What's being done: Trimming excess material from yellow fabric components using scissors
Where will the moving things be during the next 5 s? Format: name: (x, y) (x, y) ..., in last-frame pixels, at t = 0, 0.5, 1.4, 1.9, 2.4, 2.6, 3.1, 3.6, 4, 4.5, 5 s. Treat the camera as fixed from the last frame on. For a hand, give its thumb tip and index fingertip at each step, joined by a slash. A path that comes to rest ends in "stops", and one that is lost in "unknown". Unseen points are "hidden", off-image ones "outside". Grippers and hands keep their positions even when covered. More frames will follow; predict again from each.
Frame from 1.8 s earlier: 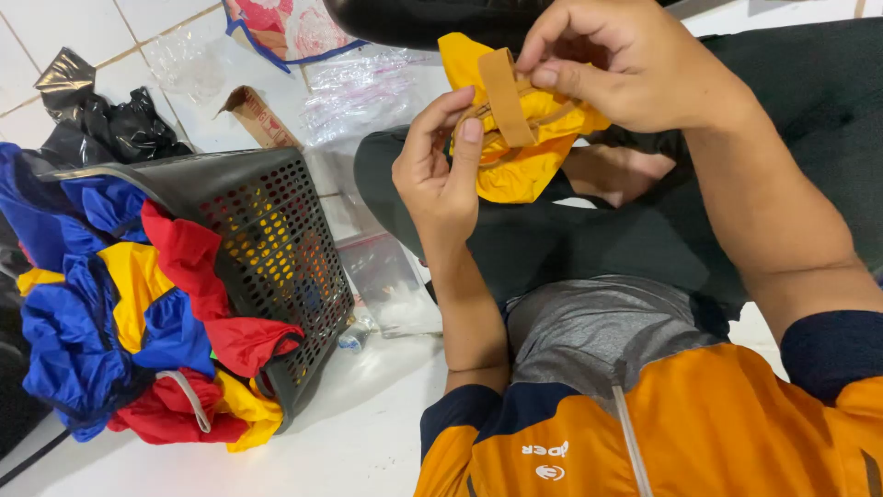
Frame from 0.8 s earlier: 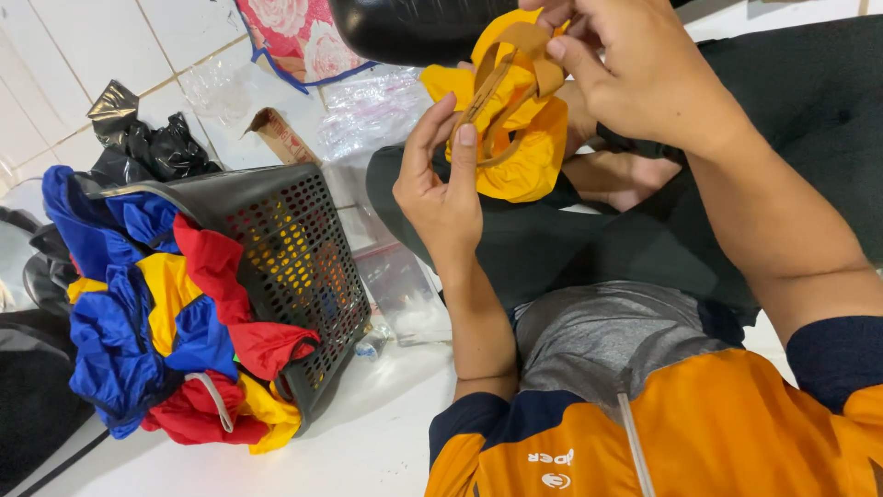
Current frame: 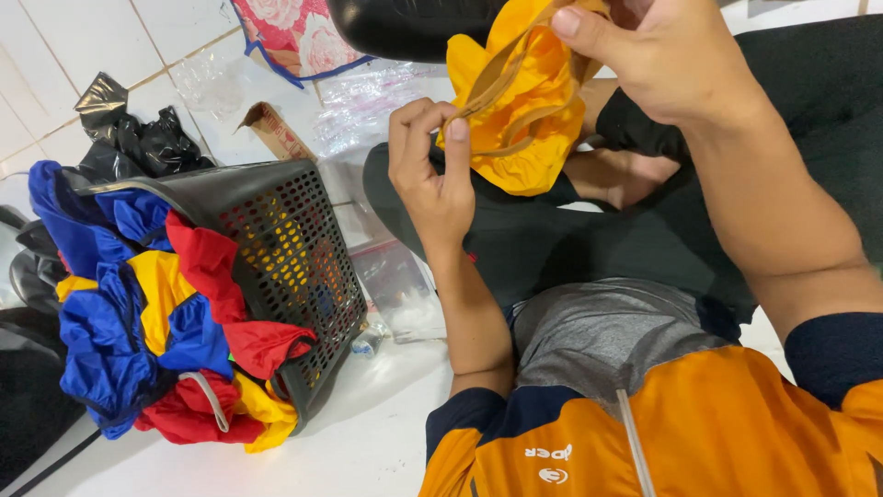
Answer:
yellow fabric cover with tan straps: (517, 99) (519, 163) (517, 151) (536, 171) (525, 161) (523, 162) (529, 170) (533, 160) (531, 162) (532, 170) (533, 149)
left hand: (462, 125)/(457, 115) (467, 145)/(473, 139) (506, 149)/(511, 131) (506, 149)/(509, 132) (507, 154)/(511, 136) (508, 153)/(506, 141) (504, 148)/(504, 139) (504, 143)/(499, 132) (507, 145)/(502, 127) (520, 149)/(514, 133) (512, 146)/(506, 130)
right hand: (567, 28)/outside (527, 106)/(509, 106) (538, 123)/(531, 117) (528, 122)/(544, 115) (531, 133)/(522, 127) (529, 136)/(525, 129) (529, 120)/(528, 121) (540, 120)/(532, 112) (533, 120)/(539, 116) (547, 122)/(544, 120) (565, 129)/(573, 118)

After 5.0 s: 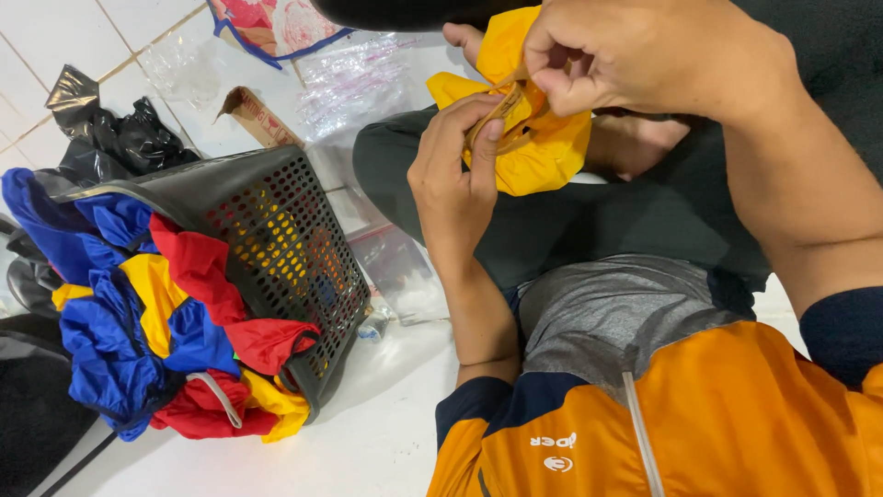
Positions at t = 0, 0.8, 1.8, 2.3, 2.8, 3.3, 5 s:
yellow fabric cover with tan straps: (524, 124) (522, 144) (516, 132) (529, 72) outside (380, 24) (467, 45)
left hand: (501, 123)/(493, 105) (507, 117)/(496, 99) (493, 108)/(495, 88) (444, 86)/(445, 56) (353, 15)/outside outside (444, 107)/(428, 91)
right hand: (559, 98)/(567, 86) (524, 85)/(532, 81) (539, 97)/(535, 93) outside (480, 81)/(466, 45) (238, 91)/(199, 69) (666, 91)/outside

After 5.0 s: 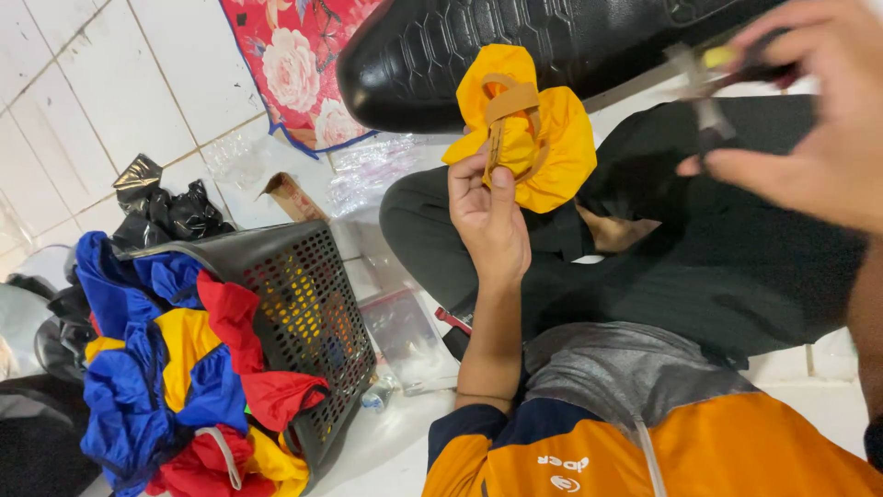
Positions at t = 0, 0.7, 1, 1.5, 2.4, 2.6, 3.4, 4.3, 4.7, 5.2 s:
yellow fabric cover with tan straps: (524, 127) (514, 81) (518, 82) (517, 86) (516, 77) (520, 81) (516, 88) (525, 93) (515, 100) (523, 101)
black-handled scissors: (711, 94) (558, 161) (556, 161) (556, 160) (546, 165) (544, 163) (546, 159) (575, 125) (554, 159) (550, 165)
left hand: (504, 171)/(491, 159) (511, 154)/(487, 156) (515, 152)/(493, 157) (504, 152)/(481, 155) (501, 141)/(492, 150) (505, 148)/(490, 159) (506, 140)/(498, 147) (501, 147)/(484, 144) (491, 145)/(474, 136) (512, 153)/(497, 141)
right hand: (683, 164)/(724, 86) (595, 161)/(606, 108) (596, 165)/(604, 109) (600, 167)/(608, 110) (592, 173)/(597, 117) (588, 174)/(596, 121) (584, 164)/(594, 117) (595, 149)/(620, 88) (582, 162)/(603, 111) (584, 163)/(592, 118)

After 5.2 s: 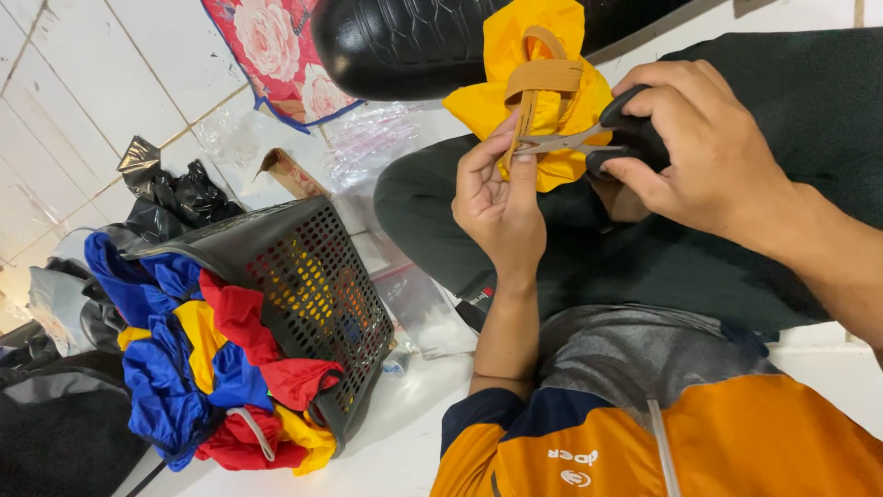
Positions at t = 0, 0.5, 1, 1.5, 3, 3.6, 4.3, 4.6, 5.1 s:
yellow fabric cover with tan straps: (541, 91) (538, 70) (556, 68) (560, 80) (564, 62) (554, 68) (551, 68) (537, 89) (528, 97)
black-handled scissors: (573, 141) (574, 114) (610, 106) (617, 113) hidden outside (689, 107) (652, 132) (611, 94)
left hand: (529, 153)/(511, 142) (524, 141)/(504, 124) (558, 129)/(542, 102) (544, 134)/(530, 108) (524, 118)/(526, 97) (531, 120)/(524, 99) (519, 124)/(514, 99) (519, 129)/(507, 89) (521, 157)/(496, 108)
right hand: (616, 159)/(628, 110) (612, 122)/(626, 79) (635, 109)/(661, 76) (637, 130)/(665, 104) outside (800, 89)/(804, 46) (694, 143)/(705, 88) (660, 162)/(665, 89) (676, 118)/(699, 40)

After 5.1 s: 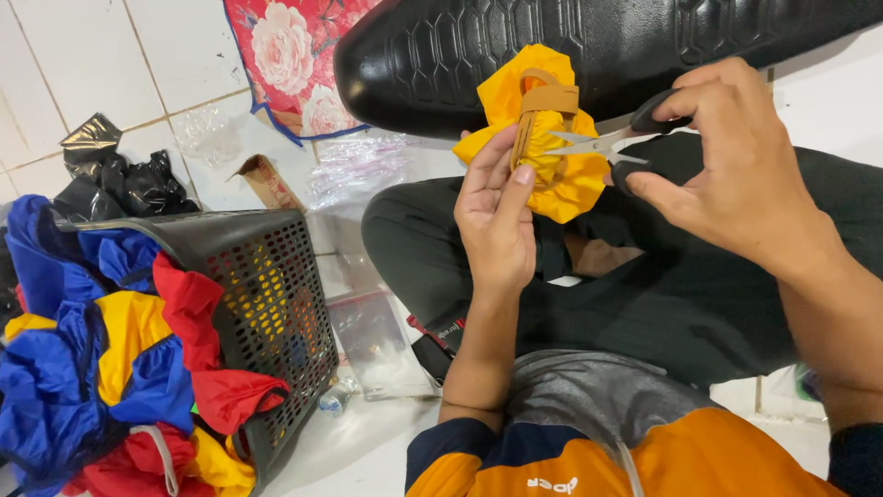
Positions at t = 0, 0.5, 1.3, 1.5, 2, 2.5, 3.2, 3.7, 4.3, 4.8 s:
yellow fabric cover with tan straps: (541, 133) (543, 148) (542, 154) (541, 148) (536, 144) (543, 149) (537, 139) (522, 138) (541, 114) (523, 132)
black-handled scissors: (602, 144) (590, 158) (587, 164) (587, 158) (589, 157) (590, 149) (545, 91) outside (598, 106) (573, 150)
left hand: (527, 176)/(513, 136) (522, 188)/(493, 125) (532, 193)/(487, 133) (534, 191)/(486, 133) (533, 191)/(478, 133) (533, 192)/(483, 132) (499, 125)/(454, 82) (466, 118)/(451, 80) (490, 163)/(429, 104) (488, 180)/(412, 130)
right hand: (644, 172)/(668, 114) (633, 182)/(650, 129) (631, 175)/(643, 139) (624, 175)/(642, 140) (627, 177)/(639, 138) (638, 161)/(643, 125) (580, 93)/(579, 69) outside (633, 141)/(663, 96) (620, 168)/(638, 128)

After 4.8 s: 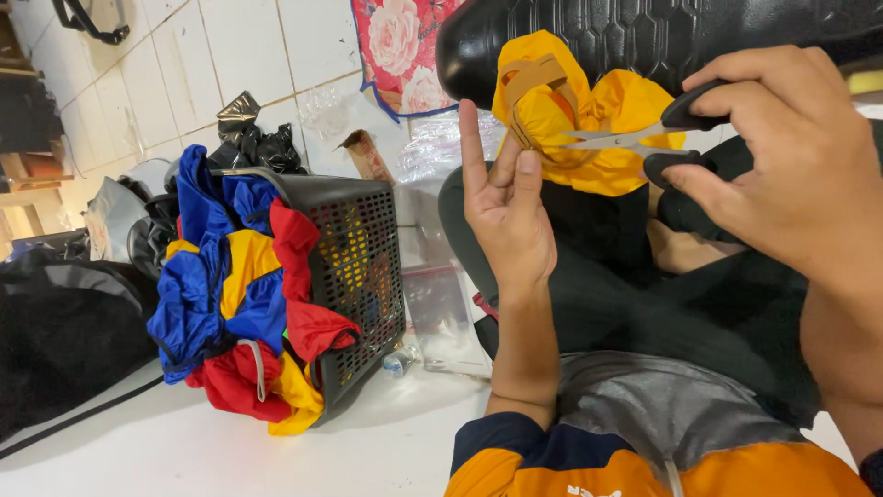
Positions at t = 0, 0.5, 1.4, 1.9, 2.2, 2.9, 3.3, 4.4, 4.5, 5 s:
black-handled scissors: (628, 139) (607, 155) (595, 150) (598, 141) (601, 136) (608, 132) (609, 129) (613, 125) (614, 124) (643, 113)
left hand: (535, 163)/(471, 113) (534, 172)/(449, 130) (541, 176)/(453, 140) (544, 168)/(457, 130) (544, 165)/(459, 126) (548, 165)/(461, 119) (550, 163)/(461, 116) (550, 162)/(461, 107) stops
right hand: (680, 161)/(700, 118) (659, 181)/(679, 132) (641, 165)/(659, 131) (641, 153)/(660, 120) (647, 150)/(660, 117) (657, 145)/(667, 115) (663, 135)/(670, 115) (672, 110)/(677, 109) (673, 112)/(678, 110) (683, 118)/(707, 97)

